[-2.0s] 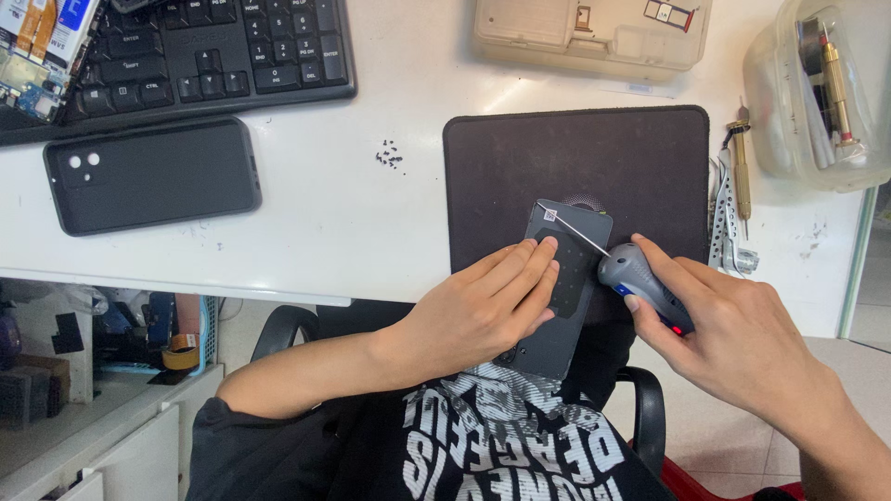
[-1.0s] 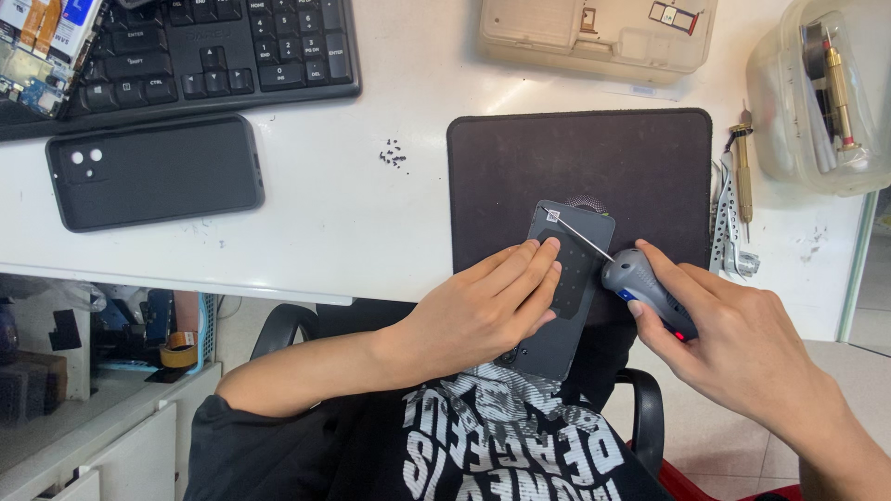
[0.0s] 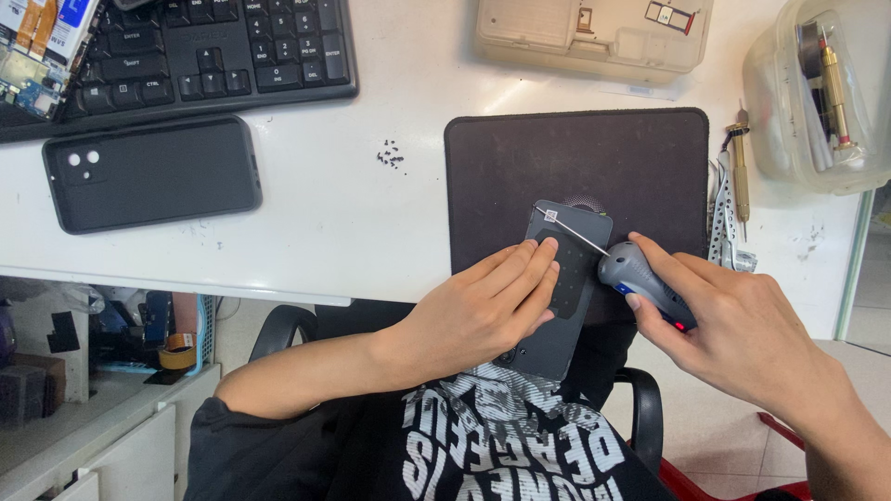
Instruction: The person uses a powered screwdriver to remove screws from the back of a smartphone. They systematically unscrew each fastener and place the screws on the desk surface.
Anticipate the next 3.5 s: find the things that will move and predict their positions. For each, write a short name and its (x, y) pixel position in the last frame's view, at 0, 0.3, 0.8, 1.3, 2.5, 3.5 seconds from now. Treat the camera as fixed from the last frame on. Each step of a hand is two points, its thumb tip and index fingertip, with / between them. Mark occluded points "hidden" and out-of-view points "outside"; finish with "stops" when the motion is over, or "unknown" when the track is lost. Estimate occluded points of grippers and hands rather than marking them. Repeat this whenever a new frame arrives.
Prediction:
gray electric screwdriver: (640, 280) (644, 283) (642, 284) (642, 282) (631, 321) (665, 305)
gray smartphone: (555, 289) (556, 290) (556, 290) (557, 290) (553, 269) (553, 269)
left hand: (550, 320)/(549, 269) (547, 319)/(547, 266) (549, 318)/(548, 266) (548, 318)/(547, 267) (462, 185)/(485, 185) (388, 158)/(384, 152)
right hand: (630, 302)/(638, 239) (632, 307)/(633, 237) (628, 304)/(639, 240) (628, 305)/(635, 236) (635, 342)/(616, 283) (667, 319)/(649, 267)

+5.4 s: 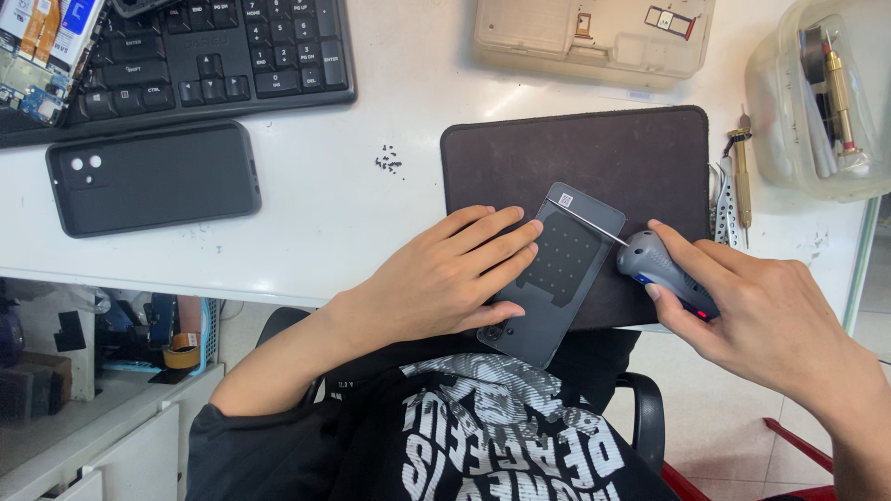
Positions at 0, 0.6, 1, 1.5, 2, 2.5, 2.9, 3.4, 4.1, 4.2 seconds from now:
gray electric screwdriver: (660, 270) (656, 273) (659, 275) (657, 273) (655, 272) (658, 274) (660, 270) (678, 276) (632, 323) (645, 324)
gray smartphone: (551, 274) (551, 275) (552, 275) (551, 274) (552, 274) (553, 274) (552, 275) (566, 267) (558, 247) (558, 247)
left hand: (523, 320)/(527, 252) (523, 319)/(527, 252) (522, 320)/(525, 254) (523, 319)/(526, 255) (523, 318)/(526, 254) (524, 320)/(527, 255) (523, 319)/(527, 255) (532, 295)/(544, 258) (539, 254)/(546, 254) (483, 208)/(501, 210)
right hand: (657, 295)/(662, 228) (659, 299)/(658, 232) (652, 302)/(654, 232) (651, 300)/(655, 231) (650, 299)/(652, 230) (656, 300)/(657, 233) (653, 296)/(658, 230) (670, 298)/(667, 233) (639, 344)/(626, 285) (655, 346)/(642, 286)

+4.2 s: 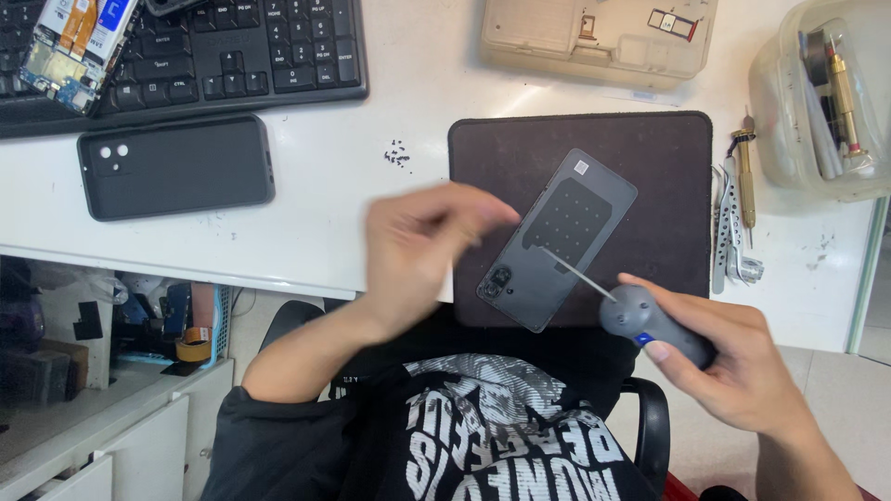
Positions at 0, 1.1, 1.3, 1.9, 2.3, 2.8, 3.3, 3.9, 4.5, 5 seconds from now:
gray electric screwdriver: (646, 323) (685, 292) (677, 273) (665, 251) (663, 252) (664, 252) (662, 256) stops
left hand: (486, 199)/(502, 202) (459, 227)/(458, 185) (524, 323)/(533, 249) (534, 334)/(539, 252) stops
right hand: (655, 345)/(643, 285) (675, 310)/(679, 249) (672, 295)/(683, 227) (662, 277)/(669, 210) (661, 279)/(670, 215) (659, 280)/(663, 213) (657, 282)/(664, 215) (657, 283)/(663, 217) (659, 284)/(663, 219) (651, 286)/(660, 221)

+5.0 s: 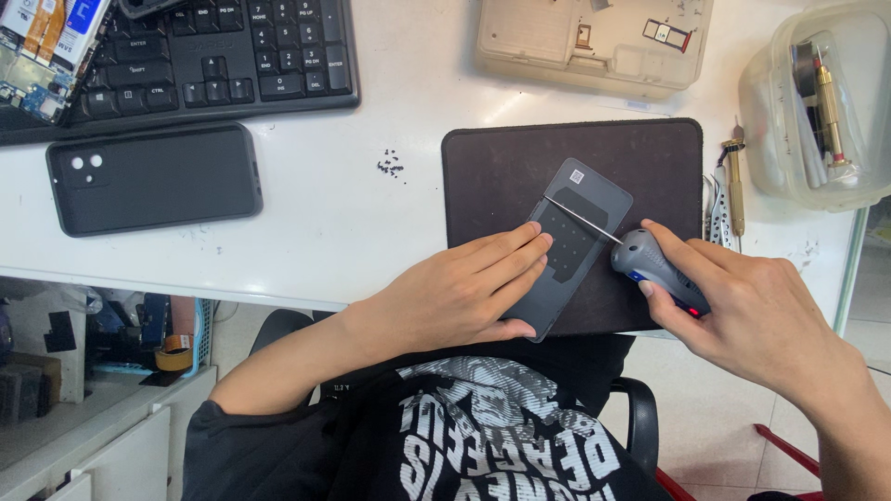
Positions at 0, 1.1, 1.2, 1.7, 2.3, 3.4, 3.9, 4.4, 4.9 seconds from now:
gray electric screwdriver: (653, 269) (650, 269) (654, 268) (675, 258) (632, 331) (672, 294) (649, 277) (645, 281) (642, 285)
left hand: (529, 341)/(533, 260) (531, 339)/(533, 260) (531, 339)/(533, 260) (533, 330)/(540, 258) (521, 258)/(523, 267) (424, 194)/(423, 163) (519, 342)/(524, 262) stops
right hand: (645, 292)/(653, 227) (642, 294)/(649, 230) (642, 291)/(649, 226) (666, 282)/(672, 216) (640, 357)/(630, 295) (664, 316)/(666, 253) (640, 301)/(647, 234) (641, 307)/(642, 238) (635, 312)/(636, 240)

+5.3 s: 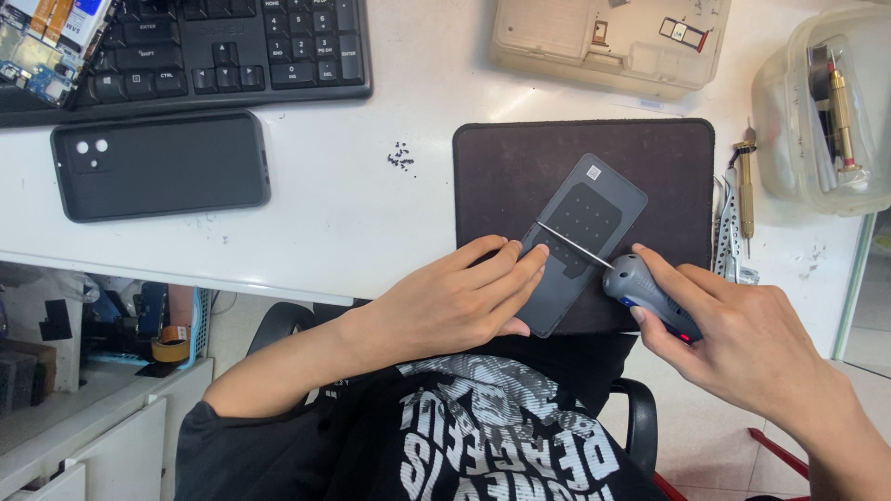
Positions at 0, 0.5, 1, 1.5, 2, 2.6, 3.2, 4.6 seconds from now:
gray electric screwdriver: (645, 292) (646, 292) (648, 288) (647, 289) (649, 285) (646, 292) (648, 287) (676, 305)
left hand: (520, 338)/(533, 267) (520, 338)/(533, 268) (520, 338)/(534, 268) (521, 339)/(533, 269) (521, 338)/(533, 267) (520, 338)/(533, 269) (520, 338)/(533, 269) (404, 153)/(403, 141)
right hand: (636, 317)/(640, 246) (637, 319)/(637, 246) (637, 314)/(642, 243) (640, 315)/(644, 247) (641, 311)/(644, 243) (639, 317)/(639, 244) (640, 312)/(643, 243) (669, 327)/(665, 266)

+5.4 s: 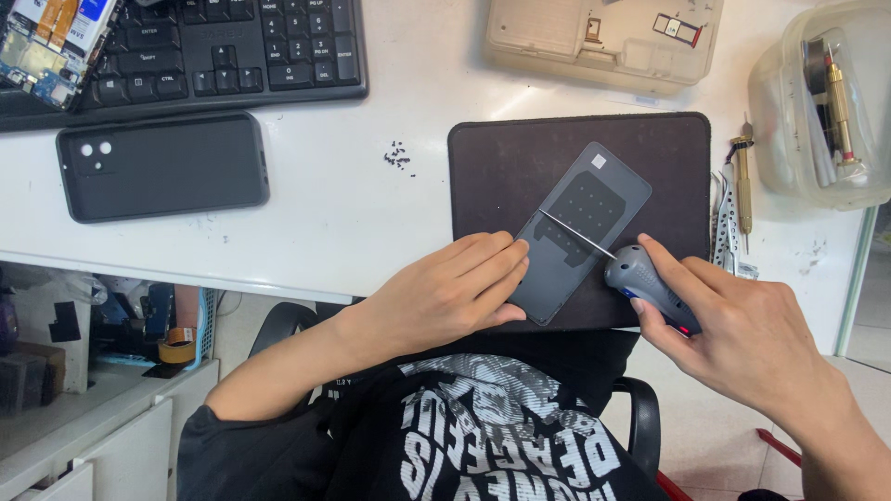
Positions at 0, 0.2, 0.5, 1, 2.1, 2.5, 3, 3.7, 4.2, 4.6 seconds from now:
gray electric screwdriver: (645, 284) (643, 285) (640, 288) (639, 291) (625, 310) (622, 312) (616, 315) (608, 330) (631, 316) (635, 327)
left hand: (520, 321)/(520, 263) (519, 322)/(519, 264) (518, 322)/(519, 263) (519, 321)/(519, 263) (518, 318)/(516, 262) (522, 314)/(527, 201) (522, 311)/(525, 202) (521, 313)/(525, 207) (523, 312)/(531, 209) (524, 281)/(522, 281)
right hand: (635, 308)/(642, 241) (634, 310)/(643, 241) (632, 313)/(637, 242) (630, 318)/(635, 247) (613, 334)/(613, 260) (612, 338)/(611, 264) (604, 342)/(605, 270) (598, 355)/(591, 282) (630, 341)/(611, 275) (635, 352)/(618, 290)

